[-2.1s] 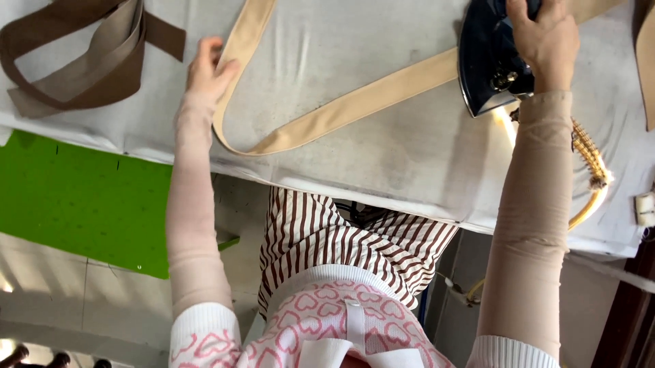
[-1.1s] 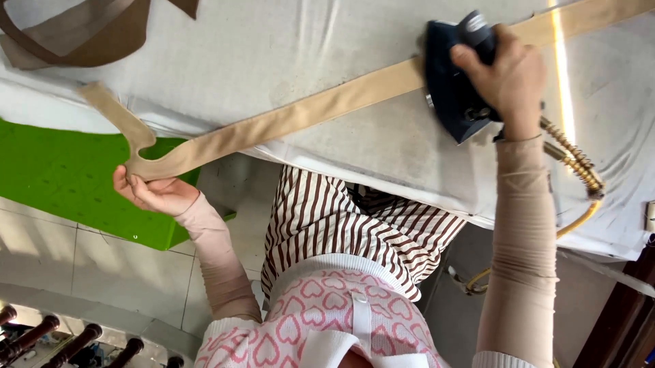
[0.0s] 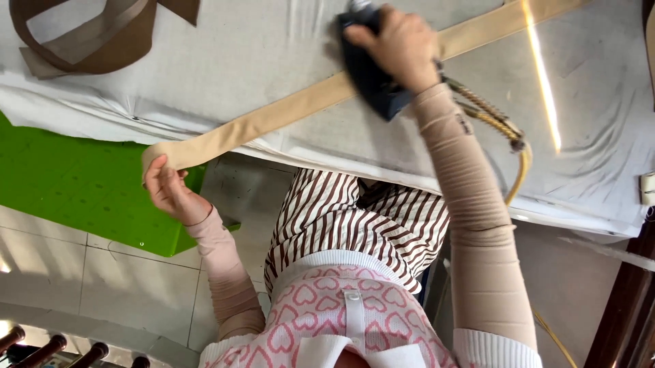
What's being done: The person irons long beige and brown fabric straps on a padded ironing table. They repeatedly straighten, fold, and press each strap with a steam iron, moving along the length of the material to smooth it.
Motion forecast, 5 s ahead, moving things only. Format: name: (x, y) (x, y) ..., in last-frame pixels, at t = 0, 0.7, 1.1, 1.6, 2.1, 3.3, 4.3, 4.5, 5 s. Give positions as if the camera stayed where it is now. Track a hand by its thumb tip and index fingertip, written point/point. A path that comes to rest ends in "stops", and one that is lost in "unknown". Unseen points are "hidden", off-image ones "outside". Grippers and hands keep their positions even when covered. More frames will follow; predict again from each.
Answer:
dark blue steam iron: (377, 61) (573, 138) (578, 137) (581, 129) (588, 128) (625, 62) (539, 38) (525, 40) (506, 46)
beige fabric strap: (322, 95) (401, 69) (407, 42) (445, 35) hidden (498, 30) (472, 22) (466, 21) (458, 13)
left hand: (169, 170)/(165, 161) (290, 27)/outside (305, 14)/outside (452, 21)/(442, 23) unknown
right hand: (348, 34)/(388, 22) (620, 94)/(612, 113) (626, 88)/(616, 114) (622, 85)/(611, 112) (632, 86)/(615, 114) outside (546, 2)/(570, 28) (530, 5)/(556, 35) (508, 14)/(538, 37)

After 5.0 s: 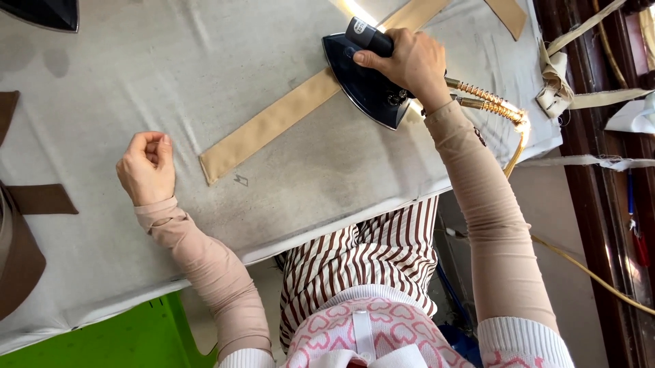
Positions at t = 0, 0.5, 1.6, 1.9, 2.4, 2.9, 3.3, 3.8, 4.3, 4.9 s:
dark blue steam iron: (368, 76) (365, 80) (412, 41) (398, 50) (301, 109) (350, 67) (333, 81) (216, 166) (206, 137) (220, 157)
left hand: (165, 138)/(163, 141) (151, 134)/(151, 136) (139, 134)/(143, 139) (131, 136)/(136, 135) (107, 138)/(112, 135) (95, 143)/(101, 139) (76, 150)/(83, 144) (44, 180)/(46, 170) (63, 291)/(53, 286) (125, 269)/(105, 262)
right hand: (353, 55)/(389, 53) (352, 59)/(386, 63) (373, 29)/(406, 15) (384, 23)/(417, 12) (284, 105)/(322, 85) (334, 36)/(363, 12) (319, 64)/(358, 65) (184, 188)/(223, 156) (169, 143)/(215, 111) (188, 167)/(225, 126)

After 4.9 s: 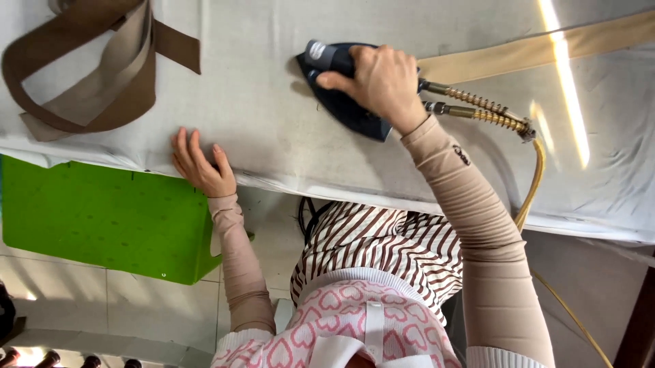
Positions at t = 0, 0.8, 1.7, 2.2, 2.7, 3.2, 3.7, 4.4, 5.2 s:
dark blue steam iron: (346, 88) (598, 75) (593, 115) (595, 112) stops
beige fabric strap: (512, 55) (512, 55) (531, 63) (542, 73) (536, 69) (527, 68) (517, 67) (503, 64) (507, 67)
left hand: (213, 146)/(199, 132) (215, 147)/(201, 133) (338, 93)/(329, 66) (333, 96)/(324, 96) (342, 99)/(331, 86) (338, 99)/(329, 86) (332, 95)/(327, 88) (336, 99)/(327, 91) (370, 129)/(372, 103)
right hand: (318, 82)/(363, 62) (636, 25)/(648, 62) (630, 72)/(632, 99) (631, 67)/(629, 100) (631, 66)/(630, 105) (629, 65)/(629, 104) (632, 69)/(625, 101) (630, 68)/(622, 98) (628, 69)/(627, 105)

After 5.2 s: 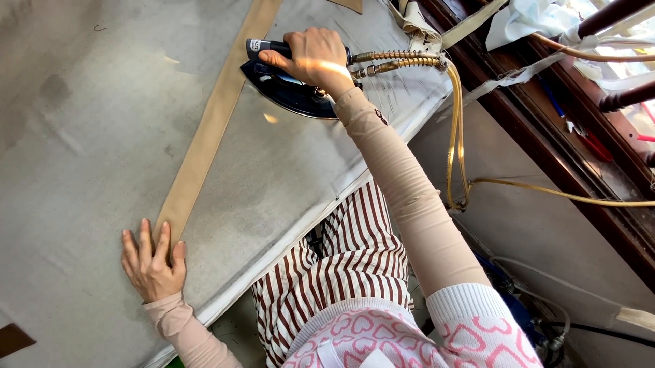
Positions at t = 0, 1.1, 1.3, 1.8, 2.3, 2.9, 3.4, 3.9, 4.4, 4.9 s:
dark blue steam iron: (292, 82) (293, 83) (292, 84) (290, 84) (302, 75) (309, 67) (308, 70) (299, 84) stops
left hand: (182, 243)/(166, 225) (177, 244)/(159, 227) (198, 253)/(163, 224) (206, 238)/(173, 216) (215, 231)/(167, 220) (214, 232)/(169, 220) stops
right hand: (261, 54)/(302, 60) (261, 53)/(302, 60) (259, 54)/(301, 60) (263, 55)/(296, 51) (280, 39)/(315, 45) (287, 37)/(316, 31) (288, 35)/(321, 38) (274, 47)/(312, 41) stops

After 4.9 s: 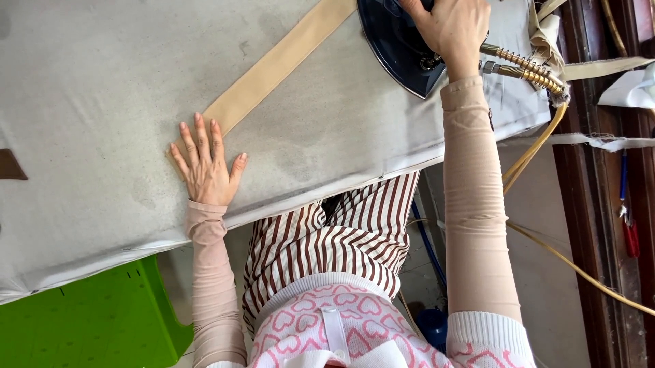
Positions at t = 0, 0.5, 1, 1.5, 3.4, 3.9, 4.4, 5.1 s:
dark brown fabric strap: (10, 166) (10, 166) (10, 166) (10, 166) (10, 166) outside outside (98, 152)
left hand: (247, 155)/(213, 120) (247, 155)/(214, 120) (246, 154)/(214, 120) (246, 155)/(214, 120) (92, 26)/(56, 6) outside outside (320, 15)/outside
right hand: outside/(441, 4) outside/(441, 6) outside/(438, 1) outside/(436, 9) outside/(432, 4) outside/(431, 1) outside outside/(425, 9)

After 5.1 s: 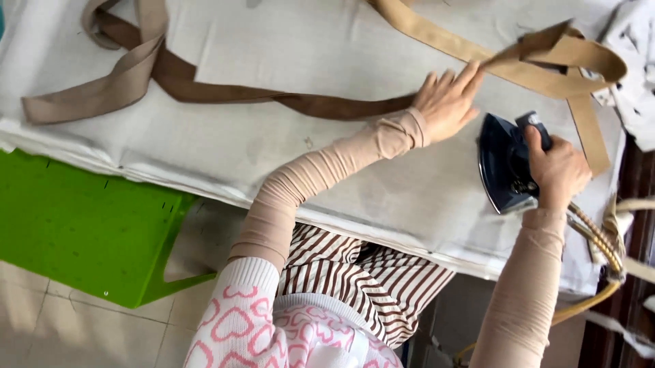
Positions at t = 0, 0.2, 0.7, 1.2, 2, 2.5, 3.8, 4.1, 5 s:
dark blue steam iron: (510, 162) (512, 163) (527, 156) (530, 156) (452, 154) (414, 152) (536, 177) (510, 174) (503, 169)
dark brown fabric strap: (312, 104) (309, 112) (306, 120) (314, 130) (314, 130) (314, 130) (314, 130) (314, 130) (281, 137)
left hand: (471, 112)/(475, 73) (448, 143)/(454, 124) (408, 147)/(419, 129) (422, 165)/(430, 142) (289, 56)/(298, 52) (280, 60)/(289, 56) (277, 58)/(287, 53) (287, 59)/(297, 56) (223, 122)/(221, 127)
right hand: (530, 128)/(543, 152) (530, 128)/(542, 153) (563, 120)/(559, 155) (554, 128)/(574, 164) (445, 133)/(473, 149) (387, 139)/(424, 156) (574, 157)/(563, 182) (523, 152)/(549, 182) (516, 147)/(533, 171)

